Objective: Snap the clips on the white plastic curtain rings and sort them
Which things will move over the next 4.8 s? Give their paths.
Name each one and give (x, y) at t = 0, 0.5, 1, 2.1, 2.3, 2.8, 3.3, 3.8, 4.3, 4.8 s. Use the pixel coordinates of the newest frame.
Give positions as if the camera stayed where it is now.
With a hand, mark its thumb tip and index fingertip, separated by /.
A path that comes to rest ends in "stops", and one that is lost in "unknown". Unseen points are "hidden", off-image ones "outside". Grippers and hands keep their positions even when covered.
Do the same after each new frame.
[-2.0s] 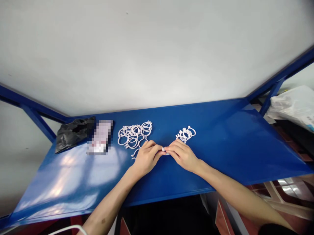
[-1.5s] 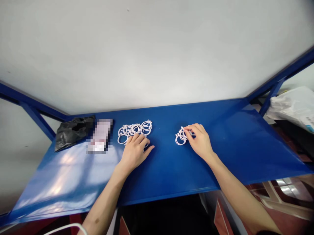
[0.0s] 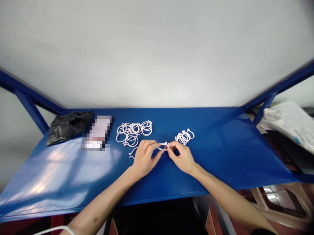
white plastic curtain ring: (163, 146) (163, 154) (164, 153) (187, 135) (187, 135) hidden hidden hidden hidden hidden
white plastic curtain ring: hidden hidden hidden hidden hidden (161, 145) (163, 150) (163, 153) (162, 158) (187, 130)
left hand: (161, 149)/(161, 146) (160, 151)/(161, 156) (161, 150)/(167, 149) (148, 138)/(148, 137) (150, 138)/(149, 138) (164, 153)/(164, 152) (160, 148)/(160, 143) (162, 152)/(164, 154) (163, 153)/(166, 152) (149, 139)/(150, 135)
right hand: (168, 149)/(167, 149) (166, 154)/(161, 155) (169, 152)/(165, 146) (184, 134)/(183, 132) (186, 133)/(184, 131) (168, 148)/(165, 145) (167, 150)/(165, 148) (165, 157)/(162, 156) (167, 156)/(163, 155) (192, 128)/(191, 128)

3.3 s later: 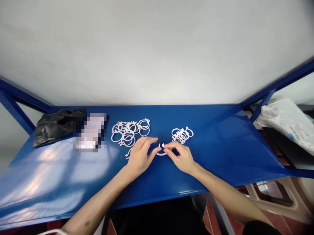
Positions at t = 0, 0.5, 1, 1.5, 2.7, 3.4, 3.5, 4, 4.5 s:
white plastic curtain ring: (161, 149) (161, 153) (160, 158) (185, 128) (184, 129) (184, 129) (184, 129) hidden hidden
white plastic curtain ring: hidden (144, 130) (144, 130) (144, 130) (161, 143) (157, 153) (158, 153) (185, 133) (188, 131)
left hand: (158, 147)/(158, 143) (160, 152)/(162, 154) (161, 152)/(164, 151) (146, 138)/(147, 134) (156, 151)/(162, 151) (153, 149)/(157, 152) (154, 150)/(157, 154) (145, 135)/(148, 127) (143, 135)/(145, 134)
right hand: (165, 149)/(164, 147) (163, 157)/(160, 156) (166, 156)/(161, 155) (191, 126)/(189, 126) (166, 148)/(164, 141) (164, 157)/(160, 157) (164, 157)/(160, 157) (183, 133)/(181, 133) (189, 129)/(189, 129)

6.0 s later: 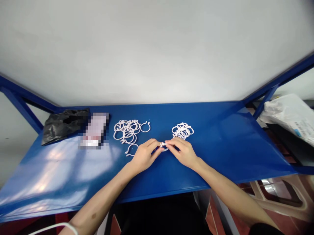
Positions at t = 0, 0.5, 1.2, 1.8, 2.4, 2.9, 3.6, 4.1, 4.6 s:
white plastic curtain ring: (163, 146) (161, 150) (190, 128) hidden hidden hidden hidden hidden hidden
white plastic curtain ring: (145, 127) (145, 127) (145, 127) (155, 135) (161, 143) (159, 149) (195, 123) (191, 134) (193, 139)
left hand: (162, 148)/(162, 148) (159, 147)/(159, 153) (146, 134)/(145, 132) (156, 141)/(157, 142) (157, 142)/(157, 138) (158, 149)/(160, 149) (140, 130)/(139, 129) (141, 130)/(137, 133) (144, 133)/(142, 136)
right hand: (168, 146)/(165, 144) (165, 151)/(160, 151) (194, 125)/(192, 125) (185, 130)/(182, 126) (167, 145)/(164, 140) (162, 153)/(157, 153) (195, 124)/(195, 125) (194, 135)/(192, 134) (192, 137)/(195, 136)

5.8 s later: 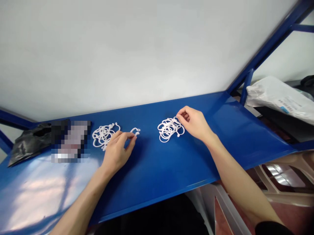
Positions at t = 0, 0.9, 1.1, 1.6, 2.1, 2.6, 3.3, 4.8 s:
white plastic curtain ring: (133, 133) (144, 140) (145, 143) (140, 142) (141, 136) (178, 132) (176, 136) hidden
white plastic curtain ring: hidden (138, 146) (130, 140) (130, 139) (130, 138) (131, 137) (130, 137) (145, 149)
left hand: (134, 137)/(133, 138) (138, 141)/(138, 136) (129, 136)/(131, 134) (136, 137)/(141, 137) (136, 139)/(139, 133) (132, 142)/(131, 137) (131, 141)/(130, 141) (140, 147)/(143, 150)
right hand: (178, 116)/(178, 118) (144, 137)/(144, 138) (144, 138)/(144, 139) (140, 140)/(140, 142) (145, 136)/(141, 135) (179, 135)/(179, 135) (179, 138)/(178, 137) (146, 148)/(146, 148)

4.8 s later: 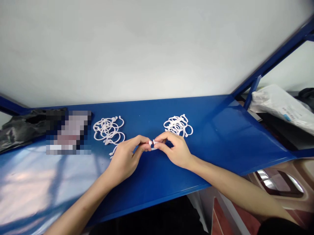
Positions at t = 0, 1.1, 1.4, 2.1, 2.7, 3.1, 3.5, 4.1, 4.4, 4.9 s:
white plastic curtain ring: (152, 145) (177, 128) (176, 128) hidden hidden hidden hidden hidden hidden hidden
white plastic curtain ring: (117, 151) (117, 151) (123, 149) (136, 150) (154, 140) (152, 150) (164, 136) (187, 122) (186, 122) hidden
left hand: (147, 143)/(150, 146) (125, 140)/(124, 135) (124, 138)/(126, 138) (135, 140)/(134, 143) (147, 143)/(151, 133) (148, 146)/(152, 150) (140, 137)/(141, 132) (117, 129)/(118, 127) (118, 127)/(119, 126) (121, 126)/(124, 122)
right hand: (154, 144)/(154, 144) (172, 128)/(171, 130) (171, 128)/(170, 127) (155, 150)/(149, 144) (156, 146)/(154, 136) (157, 149)/(155, 151) (165, 131)/(163, 132) (188, 118)/(187, 121) (186, 120)/(185, 121) (184, 118)/(183, 117)

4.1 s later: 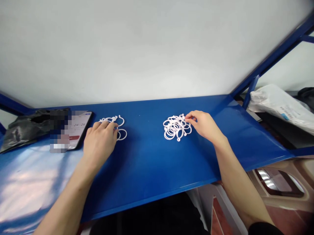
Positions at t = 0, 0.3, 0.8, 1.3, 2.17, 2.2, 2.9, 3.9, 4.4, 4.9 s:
white plastic curtain ring: hidden hidden (119, 123) (148, 140) (150, 140) (150, 138) (153, 143) (182, 138) (179, 136) (179, 136)
white plastic curtain ring: hidden hidden hidden hidden hidden hidden hidden hidden (141, 143) (146, 139)
left hand: (118, 129)/(119, 127) (119, 126)/(120, 126) (122, 125)/(124, 122) (146, 135)/(143, 137) (146, 138)/(143, 139) (146, 138)/(143, 138) (150, 144)/(154, 144) (126, 129)/(126, 130) (141, 135)/(139, 140) (144, 138)/(149, 137)
right hand: (187, 118)/(186, 121) (185, 120)/(184, 120) (183, 117)/(182, 117) (155, 143)/(153, 138) (154, 145)/(153, 136) (154, 146)/(153, 137) (157, 145)/(154, 145) (183, 140)/(183, 138) (149, 147)/(143, 144) (152, 141)/(150, 141)

